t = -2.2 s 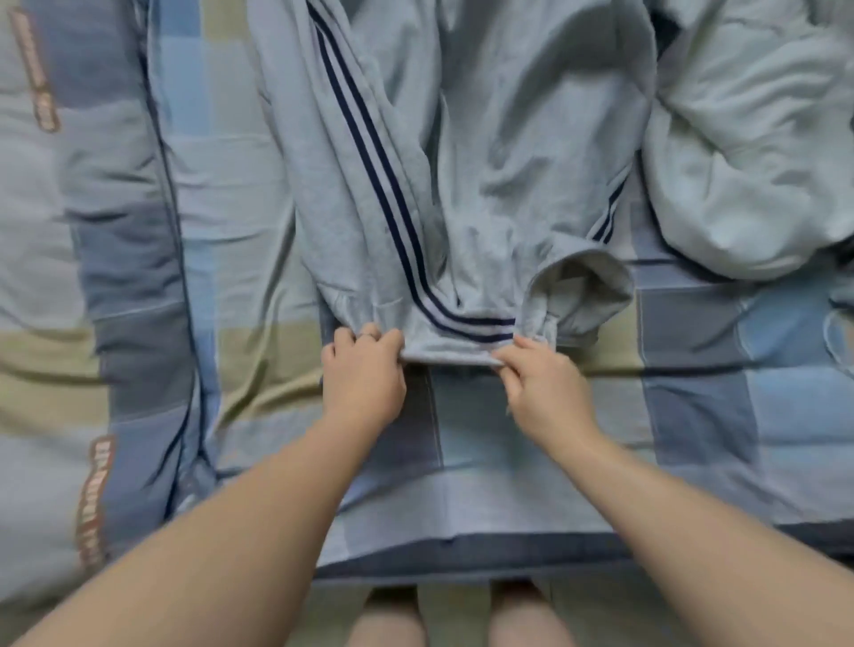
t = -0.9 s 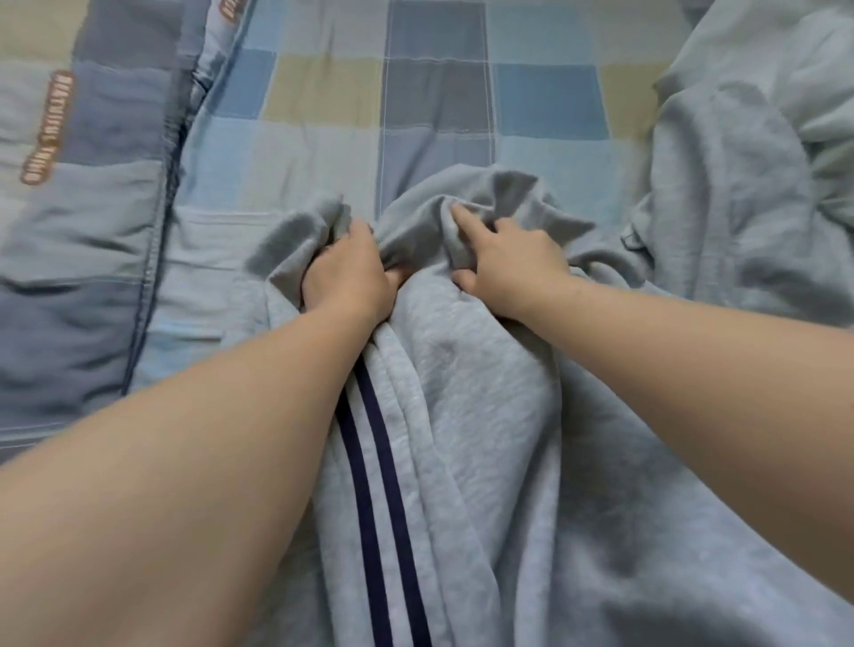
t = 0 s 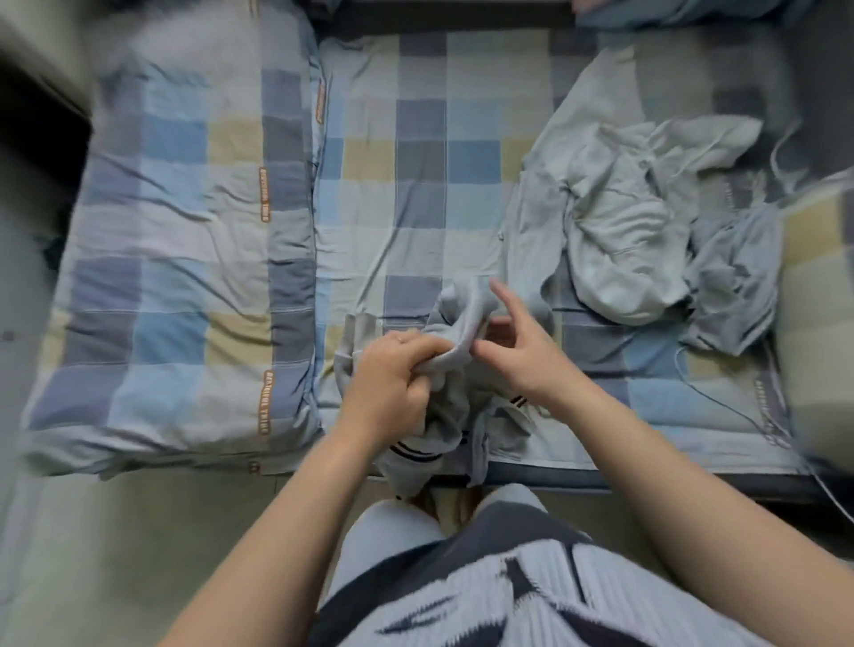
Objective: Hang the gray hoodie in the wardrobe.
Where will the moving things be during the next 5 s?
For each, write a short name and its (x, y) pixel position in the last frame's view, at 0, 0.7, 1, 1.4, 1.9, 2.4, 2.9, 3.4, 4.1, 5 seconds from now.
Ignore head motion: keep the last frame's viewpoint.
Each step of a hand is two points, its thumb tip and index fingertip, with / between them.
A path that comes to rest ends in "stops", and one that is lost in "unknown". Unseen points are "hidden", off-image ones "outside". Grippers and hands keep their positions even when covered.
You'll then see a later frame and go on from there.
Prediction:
gray zip jacket with navy stripes: (451, 380) (351, 189) hidden hidden outside outside outside (217, 70) (288, 206) (396, 321)

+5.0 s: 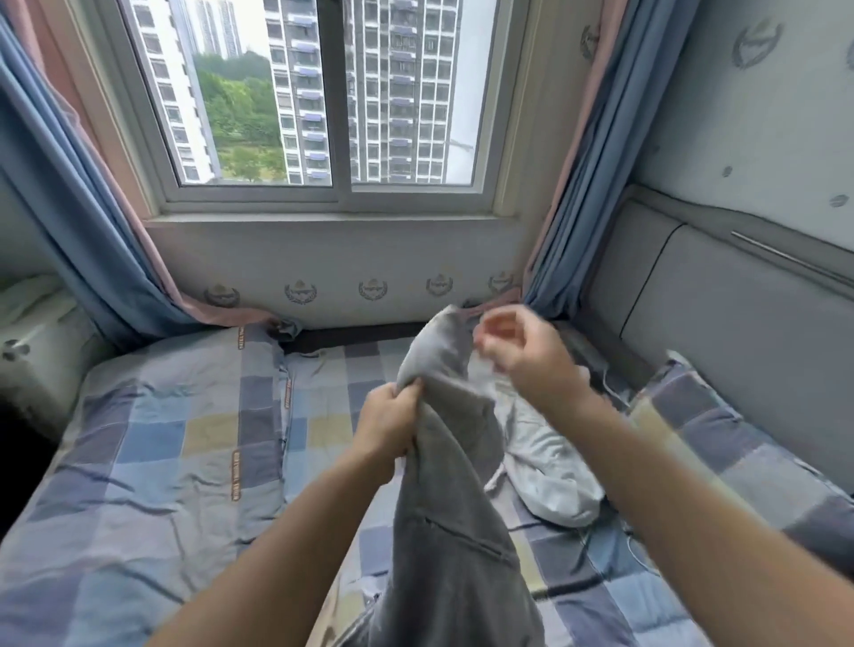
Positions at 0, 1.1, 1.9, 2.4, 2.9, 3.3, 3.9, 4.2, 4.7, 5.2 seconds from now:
gray zip jacket with navy stripes: (451, 507) (503, 506) (445, 569) (421, 614) outside (412, 618) (392, 636) (409, 639) (423, 634) (421, 615)
left hand: (418, 379)/(423, 408) (467, 489)/(448, 414) (423, 486)/(443, 471) (377, 480)/(387, 518) (426, 586)/(424, 593) (412, 501)/(421, 508) (338, 534)/(353, 540) (340, 558)/(353, 560) (347, 545)/(365, 570) (355, 582)/(375, 579)
right hand: (477, 341)/(481, 329) (469, 404)/(457, 399) (498, 462)/(478, 476) (446, 526)/(428, 537) (444, 611)/(461, 625) (471, 549)/(468, 531) (484, 591)/(469, 588) (487, 551)/(470, 553) (497, 538)/(476, 545) (507, 589)/(481, 548)

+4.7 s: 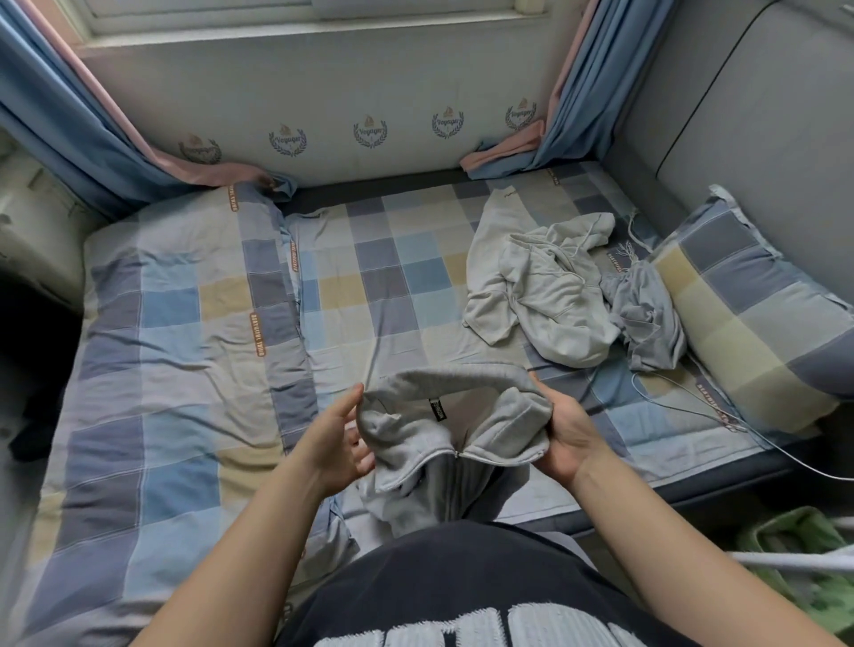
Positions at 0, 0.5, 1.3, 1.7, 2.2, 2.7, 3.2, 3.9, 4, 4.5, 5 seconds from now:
gray zip jacket with navy stripes: (443, 451) (440, 437) (442, 452) (458, 452) (487, 498) (607, 632) hidden hidden hidden hidden hidden
left hand: (364, 383)/(385, 403) (375, 412)/(395, 410) (382, 422)/(382, 417) (387, 421)/(408, 418) (456, 444)/(473, 451) (628, 570)/(621, 571) outside unknown
right hand: (515, 371)/(492, 378) (524, 413)/(499, 380) (504, 436)/(476, 410) (533, 415)/(499, 414) (548, 495)/(563, 508) outside unknown

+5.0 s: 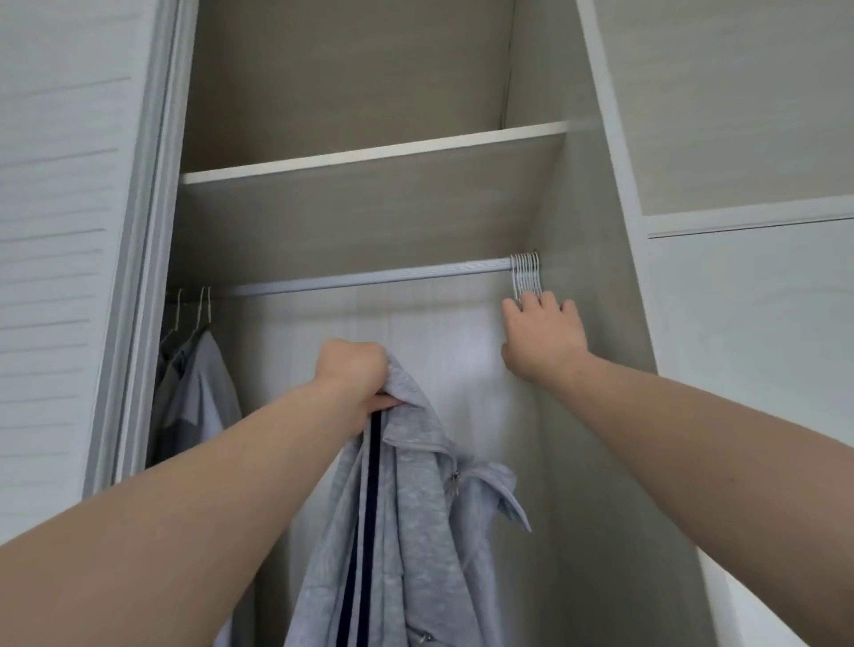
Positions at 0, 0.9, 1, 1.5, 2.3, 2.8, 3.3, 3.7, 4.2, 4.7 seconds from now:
gray zip jacket with navy stripes: (400, 527) (373, 463) (374, 460) (440, 520) hidden hidden hidden hidden hidden hidden
white wire hanger: hidden (508, 313) (505, 304) (520, 285) hidden hidden hidden hidden hidden hidden
left hand: (379, 359)/(379, 352) (355, 339)/(356, 334) (358, 330)/(363, 321) (387, 294)/(390, 290) outside unknown
right hand: (515, 340)/(515, 319) (537, 291)/(532, 283) (536, 285)/(533, 277) (606, 292)/(578, 308) unknown

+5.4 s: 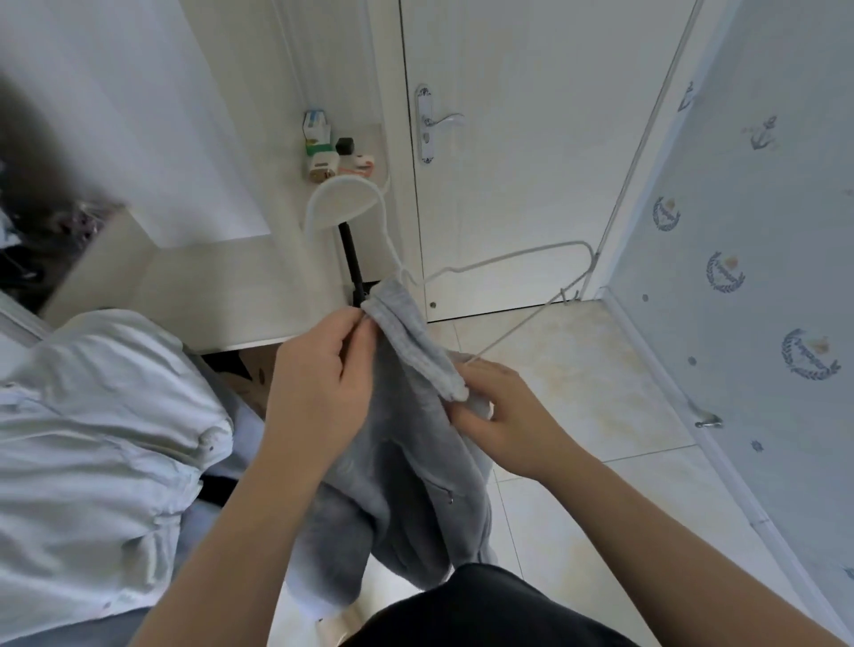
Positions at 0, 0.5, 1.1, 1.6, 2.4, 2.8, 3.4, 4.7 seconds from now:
gray zip jacket with navy stripes: (400, 460) (383, 487) (413, 477) (469, 471) (466, 462) (474, 474) (478, 465) (410, 437)
white wire hanger: (434, 293) (414, 357) (446, 333) (462, 362) (457, 371) (461, 357) (441, 350) (448, 321)
left hand: (367, 317)/(374, 352) (344, 370)/(358, 383) (397, 384)/(401, 401) (358, 337)/(380, 345) (370, 314)/(371, 324) (375, 325)/(383, 330) (388, 362)/(386, 354) (342, 330)/(306, 324)
right hand: (445, 401)/(438, 404) (484, 454)/(480, 432) (483, 375)/(459, 374) (442, 397)/(428, 388) (473, 375)/(479, 401) (470, 354)/(464, 379) (439, 330)/(439, 362) (457, 307)/(445, 325)

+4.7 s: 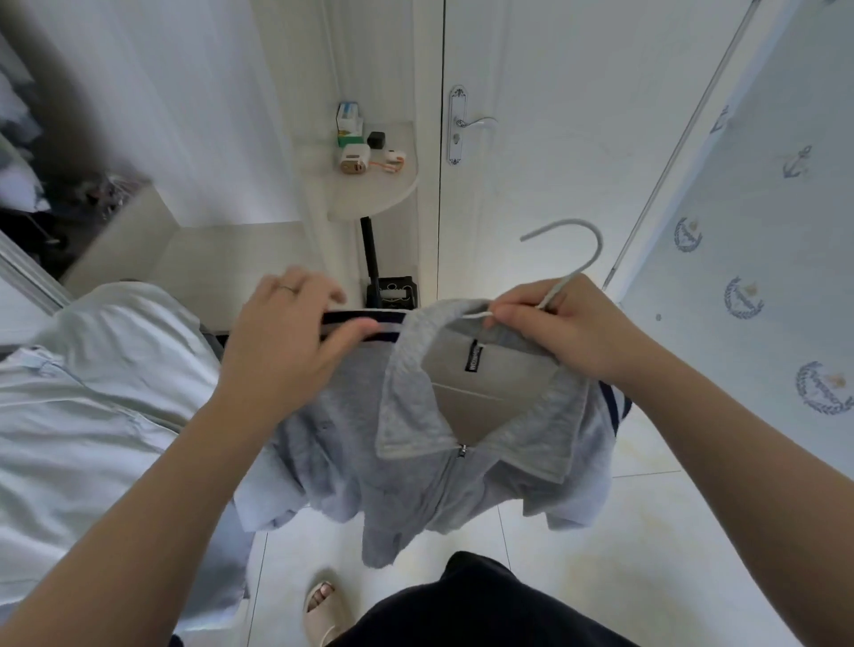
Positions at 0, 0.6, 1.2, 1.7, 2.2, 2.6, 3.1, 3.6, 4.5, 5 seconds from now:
gray zip jacket with navy stripes: (440, 434) (419, 432) (446, 403) (410, 401) (323, 262) (159, 63) outside outside outside outside
white wire hanger: (487, 320) (411, 297) (385, 290) (414, 252) (256, 62) outside outside outside outside outside
left hand: (381, 320)/(342, 312) (345, 302)/(325, 324) (336, 317)/(319, 344) (353, 265)/(334, 291) (214, 80)/(211, 112) outside outside outside outside outside
right hand: (497, 307)/(484, 325) (561, 382)/(562, 375) (609, 315)/(578, 298) (538, 291)/(528, 296) (366, 125)/(366, 156) outside outside outside outside outside

